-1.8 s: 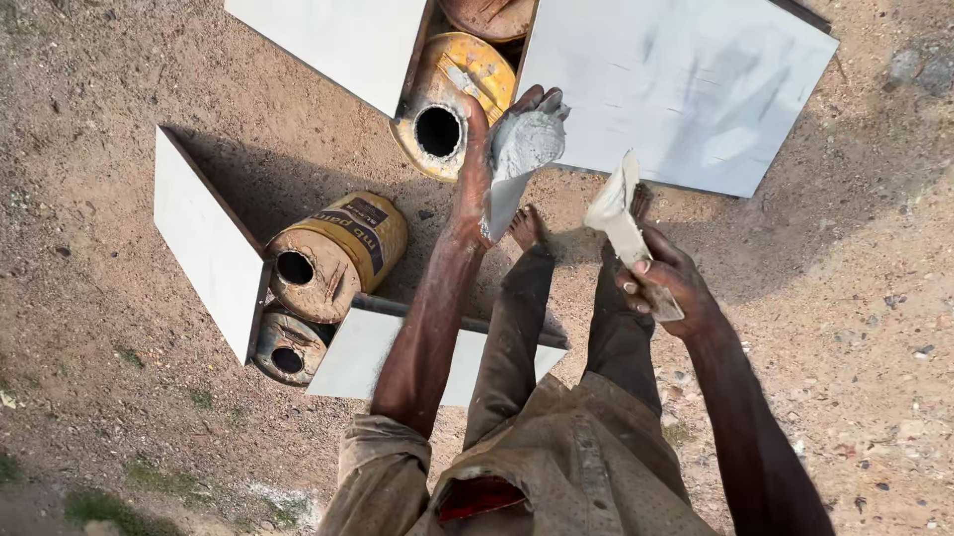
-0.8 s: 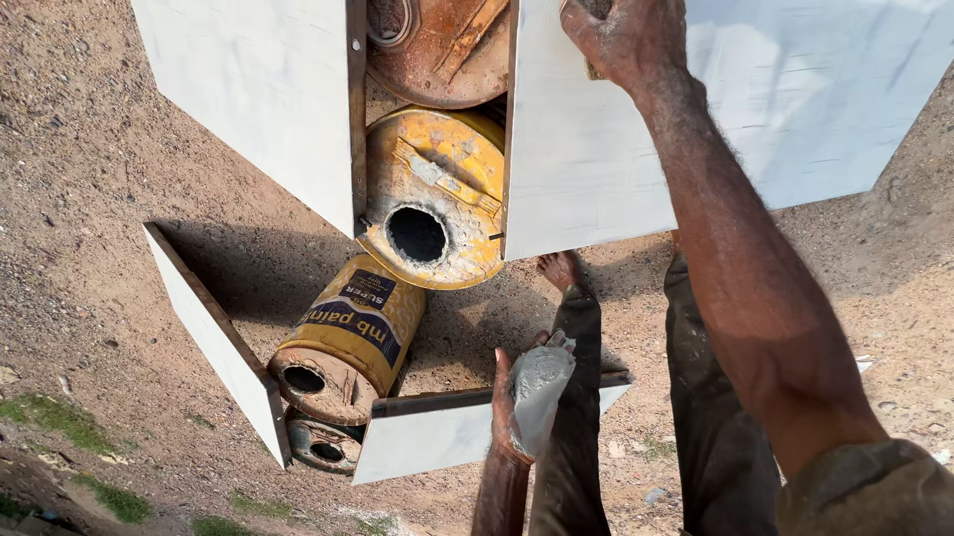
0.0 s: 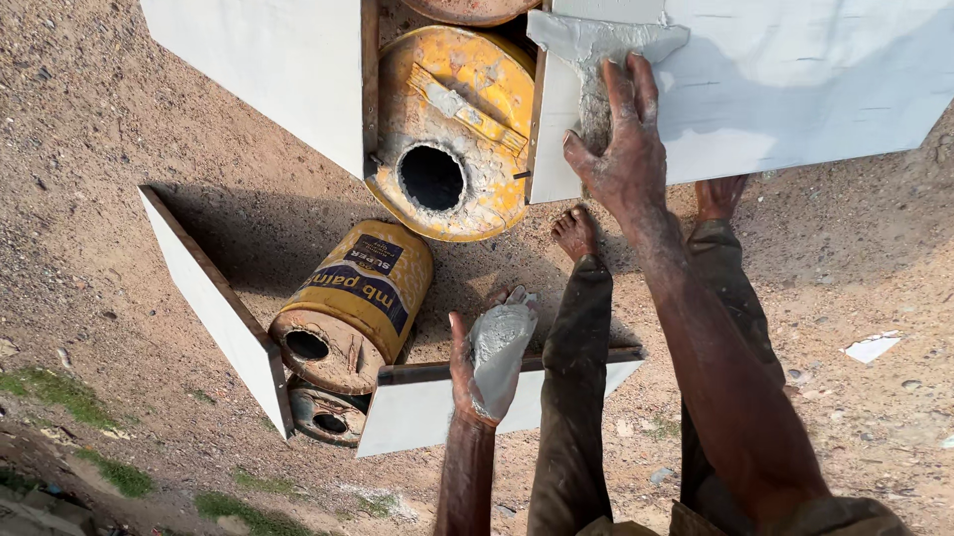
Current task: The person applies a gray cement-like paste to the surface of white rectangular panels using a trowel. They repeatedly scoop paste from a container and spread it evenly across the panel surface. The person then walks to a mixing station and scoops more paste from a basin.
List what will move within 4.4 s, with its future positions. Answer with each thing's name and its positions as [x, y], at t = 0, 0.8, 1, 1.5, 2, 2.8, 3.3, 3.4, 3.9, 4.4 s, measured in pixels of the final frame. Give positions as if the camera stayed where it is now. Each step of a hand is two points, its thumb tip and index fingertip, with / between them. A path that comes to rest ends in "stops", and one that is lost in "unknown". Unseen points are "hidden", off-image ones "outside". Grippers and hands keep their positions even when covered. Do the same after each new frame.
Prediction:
paste-covered T-shaped trowel: [602, 67] [558, 232] [609, 263] [794, 248] [798, 0] outside [679, 86] [660, 130] [605, 223] [826, 273]
left hand: [450, 316]/[504, 296] [430, 305]/[483, 282] [471, 252]/[536, 232] [692, 149]/[728, 112] [570, 176]/[621, 155] [574, 267]/[616, 255] [505, 279]/[556, 262] [488, 283]/[538, 261] [480, 273]/[521, 238] [672, 153]/[674, 212]
right hand: [566, 140]/[613, 61] [542, 281]/[564, 230] [602, 323]/[628, 257] [795, 290]/[790, 214] [793, 61]/outside outside [647, 151]/[699, 79] [625, 187]/[677, 125] [578, 277]/[618, 225] [886, 296]/[786, 264]

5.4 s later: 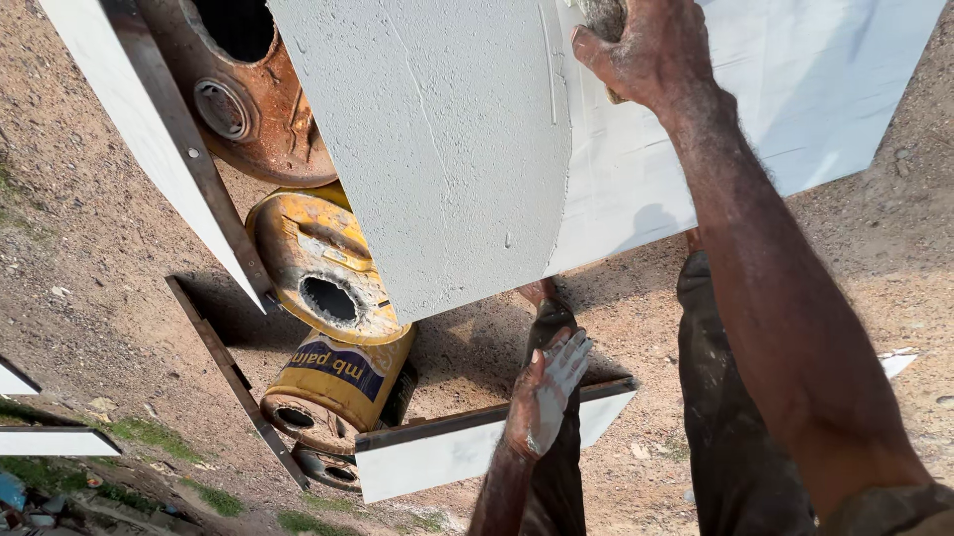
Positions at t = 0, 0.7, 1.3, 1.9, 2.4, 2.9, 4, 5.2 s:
paste-covered T-shaped trowel: [602, 15] [601, 197] [513, 364] [572, 362] [388, 100] [391, 56] [434, 432] outside
left hand: [536, 354]/[566, 334] [499, 368]/[528, 350] [467, 317]/[507, 308] [396, 335]/[483, 270] [387, 370]/[440, 341] [438, 411]/[485, 394] [384, 372]/[436, 339] [464, 328]/[528, 284]
right hand: [583, 42]/[602, 20] [584, 255]/[609, 195] [523, 418]/[520, 360] [575, 424]/[574, 344] [406, 167]/[404, 83] [386, 84]/[389, 24] [461, 485]/[438, 440] [734, 30]/outside

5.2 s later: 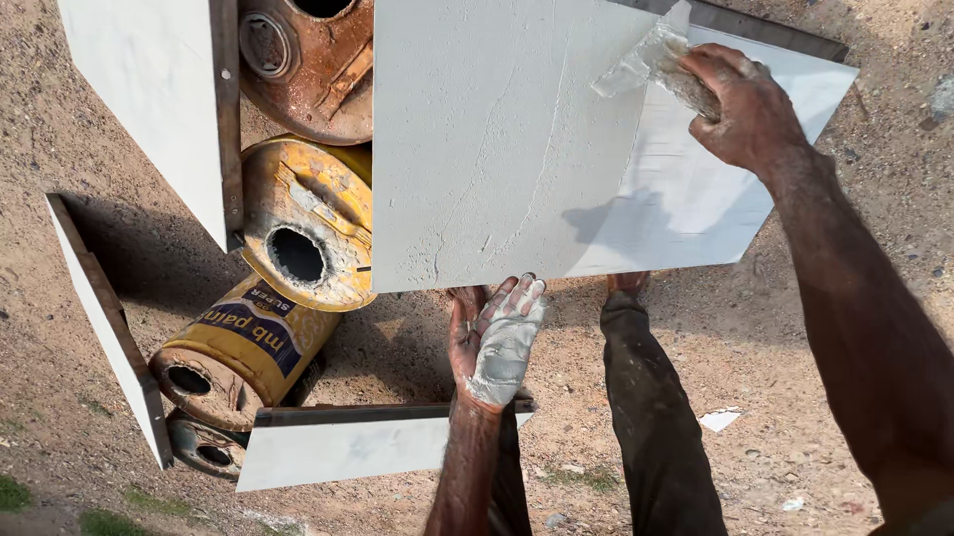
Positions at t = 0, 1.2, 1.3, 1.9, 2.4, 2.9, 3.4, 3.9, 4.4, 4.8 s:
paste-covered T-shaped trowel: [666, 63] [634, 272] [579, 195] [446, 26] [454, 46] [437, 229] [510, 407] [582, 380] [652, 371] [684, 108]
left hand: [451, 299]/[510, 275] [389, 292]/[457, 269] [401, 315]/[463, 297] [412, 369]/[466, 355] [400, 367]/[454, 354] [363, 396]/[412, 381] [402, 335]/[452, 334] [469, 321]/[529, 268] [531, 215]/[630, 206] [523, 312]/[553, 309]
right hand: [697, 129]/[688, 63] [658, 298]/[620, 266] [584, 235]/[589, 191] [434, 70]/outside [433, 67]/[457, 16] [430, 275]/[448, 227] [537, 461]/[505, 394] [596, 445]/[596, 381] [674, 405]/[654, 351] [675, 123]/[684, 114]

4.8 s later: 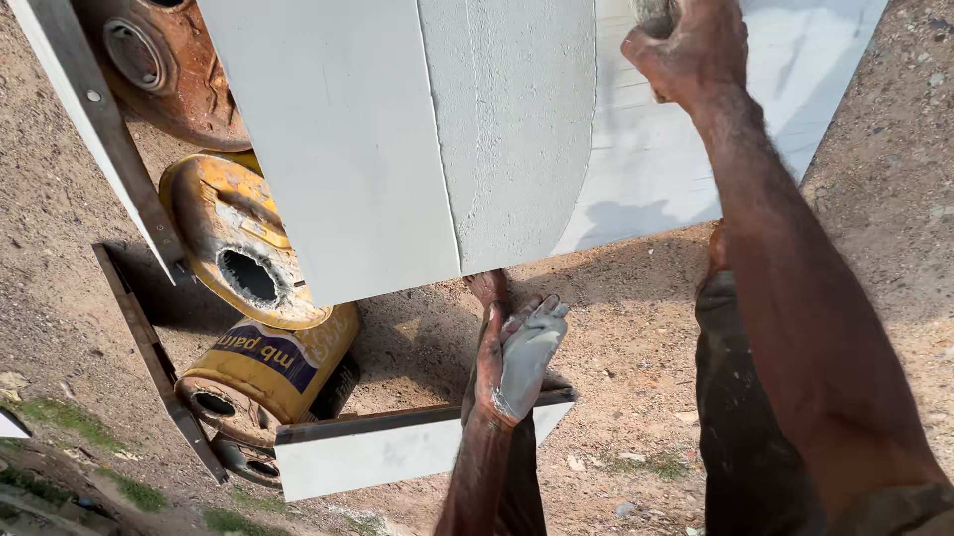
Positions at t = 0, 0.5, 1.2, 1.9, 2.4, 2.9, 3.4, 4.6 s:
paste-covered T-shaped trowel: [653, 15] [639, 12] [600, 211] [631, 318] [756, 117] [714, 14] [701, 40] [581, 366]
left hand: [492, 311]/[536, 300] [522, 328]/[565, 319] [448, 332]/[496, 315] [537, 279]/[584, 264] [570, 270]/[602, 254] [579, 316]/[603, 313] [579, 303]/[603, 301] [522, 283]/[578, 259]
right hand: [644, 40]/[656, 24] [615, 24]/outside [572, 251]/[609, 207] [647, 370]/[627, 315] [757, 179]/[750, 105] [693, 30]/[712, 7] [681, 88]/[719, 14] [586, 429]/[587, 367]

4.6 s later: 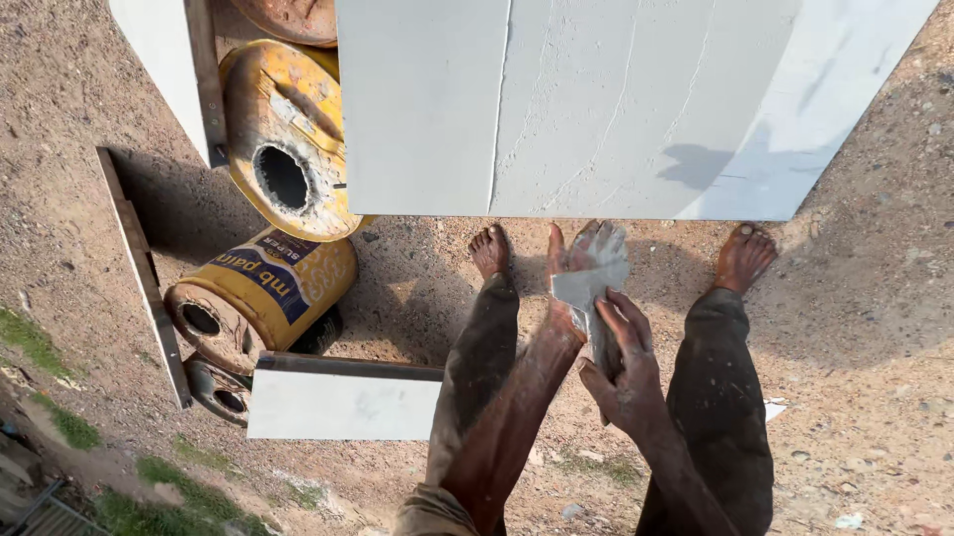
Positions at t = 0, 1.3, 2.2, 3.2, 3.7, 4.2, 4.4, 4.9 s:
paste-covered T-shaped trowel: [596, 305] outside [543, 285] [838, 44] outside outside [728, 175] [952, 307]
left hand: [549, 228]/[601, 223] [448, 305]/[491, 301] [430, 264]/[455, 248] [603, 188]/[674, 161] [532, 239]/[584, 222] [359, 169]/[415, 96] [466, 149]/[556, 92] [862, 141]/[914, 130]
right hand: [590, 366]/[603, 305] outside [543, 330]/[550, 277] [841, 121]/[857, 35] outside [606, 23]/outside [782, 215]/[713, 180] outside/[912, 272]

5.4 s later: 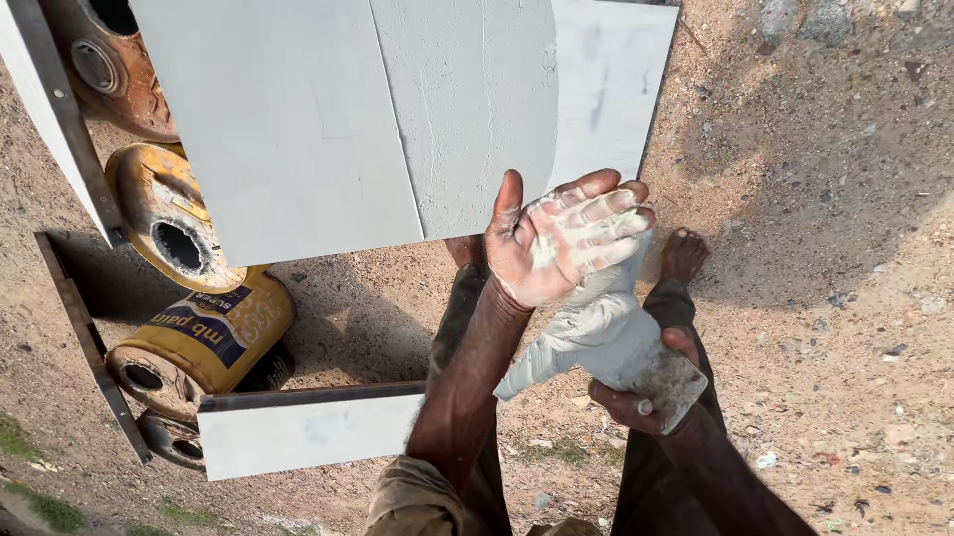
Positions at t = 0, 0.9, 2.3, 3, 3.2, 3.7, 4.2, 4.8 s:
paste-covered T-shaped trowel: [619, 342] [578, 58] [519, 235] [500, 292] [498, 255] [387, 56] [387, 56] [428, 219]
left hand: [504, 163]/[612, 178] [502, 244]/[523, 246] [437, 266]/[451, 258] [425, 251]/[470, 228] [362, 222]/[405, 196] [364, 291]/[403, 277] [369, 294]/[408, 282] [333, 332]/[371, 315]
right hand: [675, 320]/[586, 340] [566, 66]/[580, 56] [501, 258]/[527, 231] [511, 338]/[504, 294] [497, 289]/[500, 248] [381, 77]/[382, 26] [377, 74]/[388, 33] [428, 260]/[438, 222]

